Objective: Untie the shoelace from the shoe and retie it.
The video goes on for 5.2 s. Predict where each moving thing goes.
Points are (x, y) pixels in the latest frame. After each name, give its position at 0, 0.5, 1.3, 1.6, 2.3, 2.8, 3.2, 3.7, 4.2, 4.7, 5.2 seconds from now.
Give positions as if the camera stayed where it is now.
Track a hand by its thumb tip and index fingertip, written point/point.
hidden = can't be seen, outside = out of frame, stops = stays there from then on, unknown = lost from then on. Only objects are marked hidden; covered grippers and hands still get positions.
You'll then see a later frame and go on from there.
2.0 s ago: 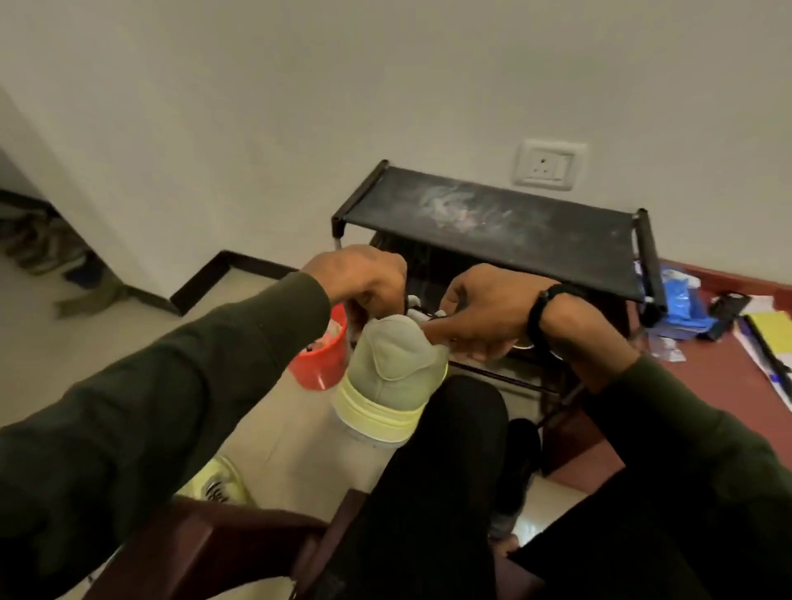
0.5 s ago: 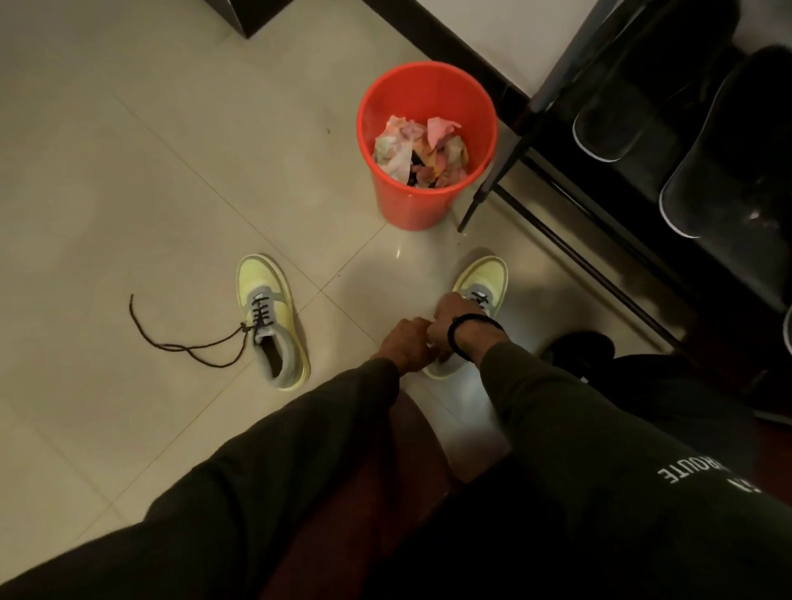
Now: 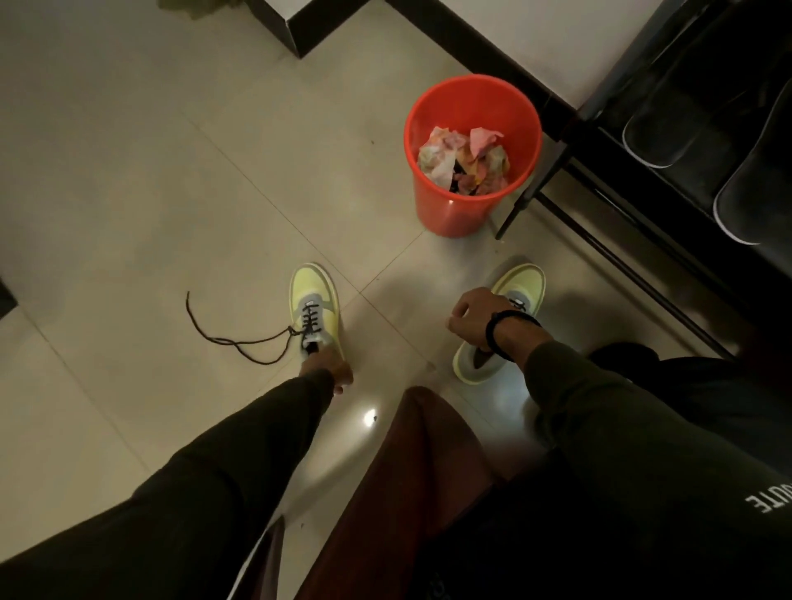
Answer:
yellow and grey sneaker: (316, 319) (410, 356) hidden hidden outside outside outside outside outside outside outside
left hand: (350, 384)/(328, 362) (418, 334)/(416, 288) unknown
right hand: (451, 319)/(459, 322) (467, 252)/(486, 300) unknown

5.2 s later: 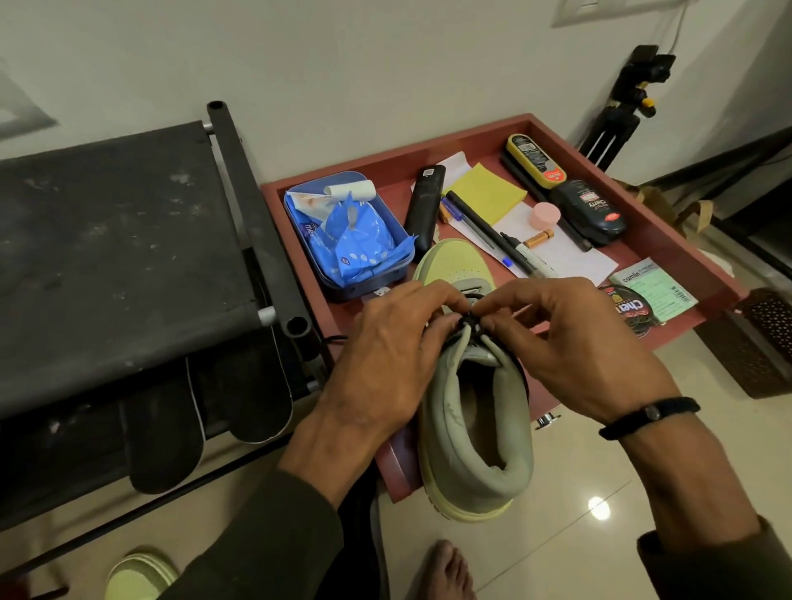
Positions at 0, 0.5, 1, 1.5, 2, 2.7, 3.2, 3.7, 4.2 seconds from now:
yellow and grey sneaker: (471, 377) (472, 377) (471, 378) (473, 378) (465, 376) (462, 370) (464, 367) (469, 359) (473, 361)
left hand: (457, 312)/(468, 305) (452, 300)/(457, 302) (453, 300)/(458, 305) (460, 289)/(457, 290) (474, 365)/(427, 366) (459, 350)/(423, 368) (478, 366)/(431, 284) (480, 365)/(426, 252) (498, 332)/(437, 250)
right hand: (486, 317)/(470, 311) (501, 301)/(488, 307) (487, 302)/(482, 305) (488, 299)/(485, 299) (477, 374)/(474, 349) (470, 355)/(465, 355) (486, 322)/(475, 315) (490, 306)/(515, 310) (497, 324)/(514, 283)

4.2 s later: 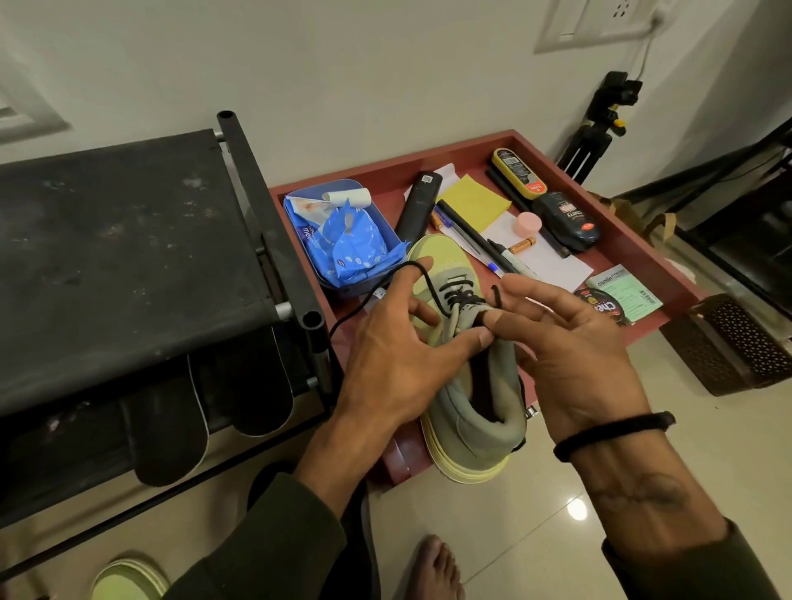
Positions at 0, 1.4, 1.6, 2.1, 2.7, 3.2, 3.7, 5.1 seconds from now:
yellow and grey sneaker: (464, 356) (457, 365) (457, 365) (457, 365) (457, 365) (457, 365) (457, 365) (453, 373)
left hand: (489, 327)/(433, 254) (419, 188)/(460, 202) outside/(568, 31) unknown
right hand: (488, 320)/(502, 284) (604, 202)/(617, 189) outside unknown

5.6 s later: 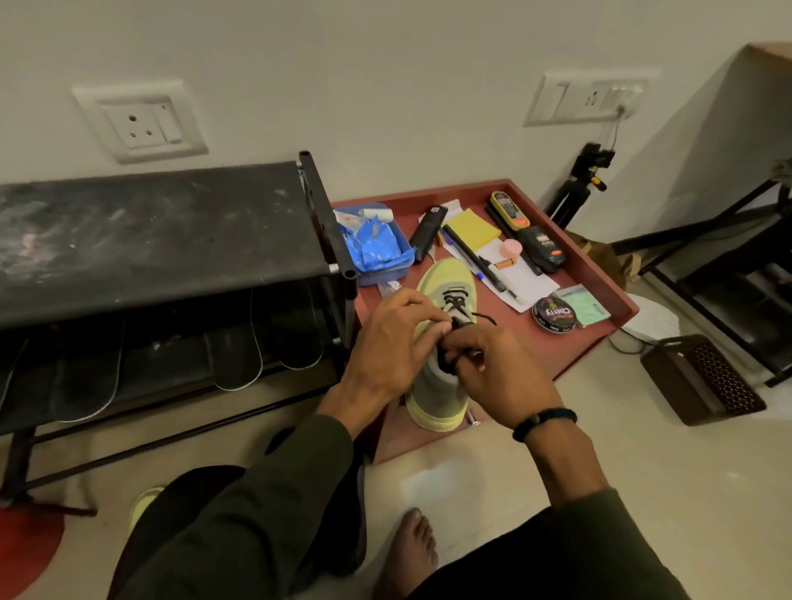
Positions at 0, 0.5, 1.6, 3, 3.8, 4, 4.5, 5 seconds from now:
yellow and grey sneaker: (443, 344) (446, 340) (441, 339) (445, 337) (447, 346) (442, 338) (440, 341) (462, 469)
left hand: (443, 319)/(447, 315) (445, 330)/(449, 320) (454, 341)/(439, 309) (446, 319)/(436, 297) (448, 326)/(441, 300) (449, 326)/(440, 303) (426, 353)/(437, 349) (480, 484)/(451, 420)
right hand: (465, 360)/(443, 359) (466, 352)/(453, 337) (453, 346)/(455, 343) (446, 351)/(472, 304) (407, 530)/(429, 507) unknown

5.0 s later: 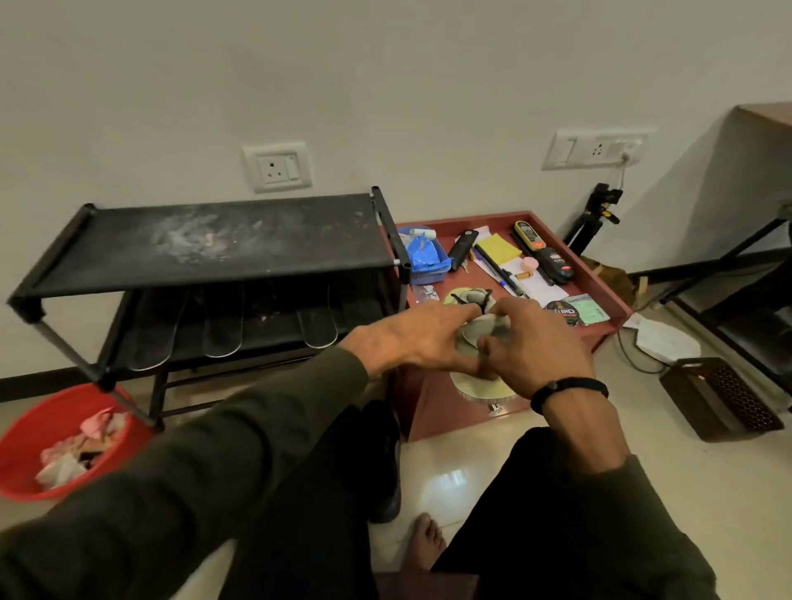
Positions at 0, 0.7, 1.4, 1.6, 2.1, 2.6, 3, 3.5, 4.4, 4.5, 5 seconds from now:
yellow and grey sneaker: (476, 343) (69, 511) (145, 539) (162, 535) (151, 533) (154, 539) stops
black sneaker: (343, 431) (343, 431) (343, 431) (343, 431) (343, 431) (343, 431) (343, 431) (342, 458) (348, 460) (349, 444) (336, 315)
black sneaker: (382, 464) (382, 464) (382, 464) (382, 464) (382, 464) (382, 464) (382, 464) (380, 446) (403, 454) (409, 441) (440, 285)
left hand: (488, 368)/(473, 339) (141, 488)/(141, 450) (169, 573)/(157, 557) (180, 579)/(173, 567) (174, 559)/(186, 545) (276, 362)/(286, 344) (380, 407)/(366, 421) (370, 523)/(352, 520) (343, 459)/(352, 454) (343, 451)/(352, 439) (307, 313)/(300, 299)
right hand: (486, 341)/(485, 320) (138, 477)/(132, 435) (167, 496)/(177, 493) (179, 492)/(196, 487) (164, 470)/(176, 468) (290, 335)/(282, 337) (402, 391)/(397, 394) (370, 515)/(377, 510) (385, 458)/(383, 426) (393, 449)/(382, 410) (435, 292)/(420, 230)

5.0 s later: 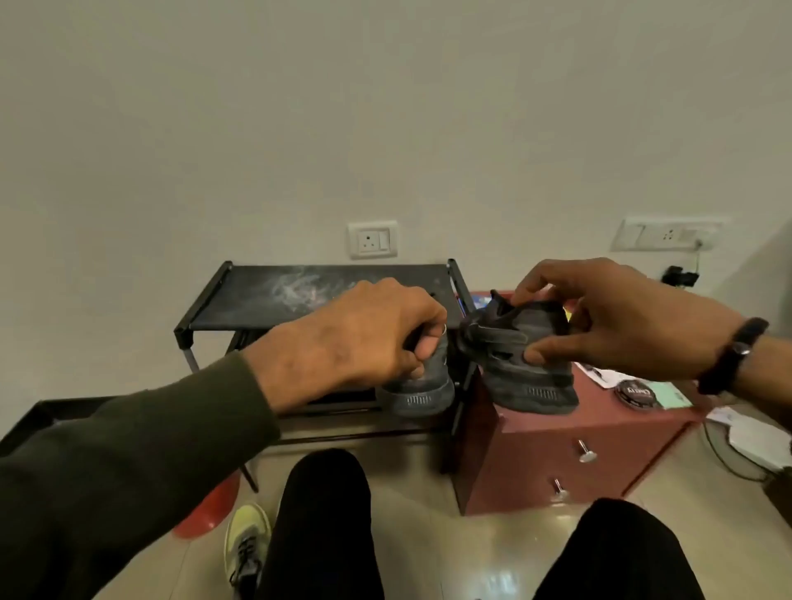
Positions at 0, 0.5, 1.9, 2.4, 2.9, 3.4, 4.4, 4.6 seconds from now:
yellow and grey sneaker: (246, 548) (246, 548) (246, 548) (246, 548) (246, 548) (238, 510) (170, 526) (115, 549)
yellow and grey sneaker: (232, 564) (232, 564) (232, 564) (232, 564) (232, 564) (236, 558) (202, 576) (174, 584)
black sneaker: (418, 371) (393, 285) (397, 286) stops
black sneaker: (520, 353) (457, 290) (443, 281) stops
left hand: (416, 364)/(416, 352) (390, 294)/(403, 299) (406, 305)/(415, 297) (366, 338)/(360, 323) (245, 479)/(243, 470) outside (215, 564)/(216, 570) (173, 578)/(182, 580)
right hand: (526, 356)/(515, 307) (452, 307)/(445, 279) (447, 302)/(446, 271) (389, 324)/(387, 310) (268, 507)/(276, 496) outside (238, 542)/(248, 534) (228, 540)/(232, 522)

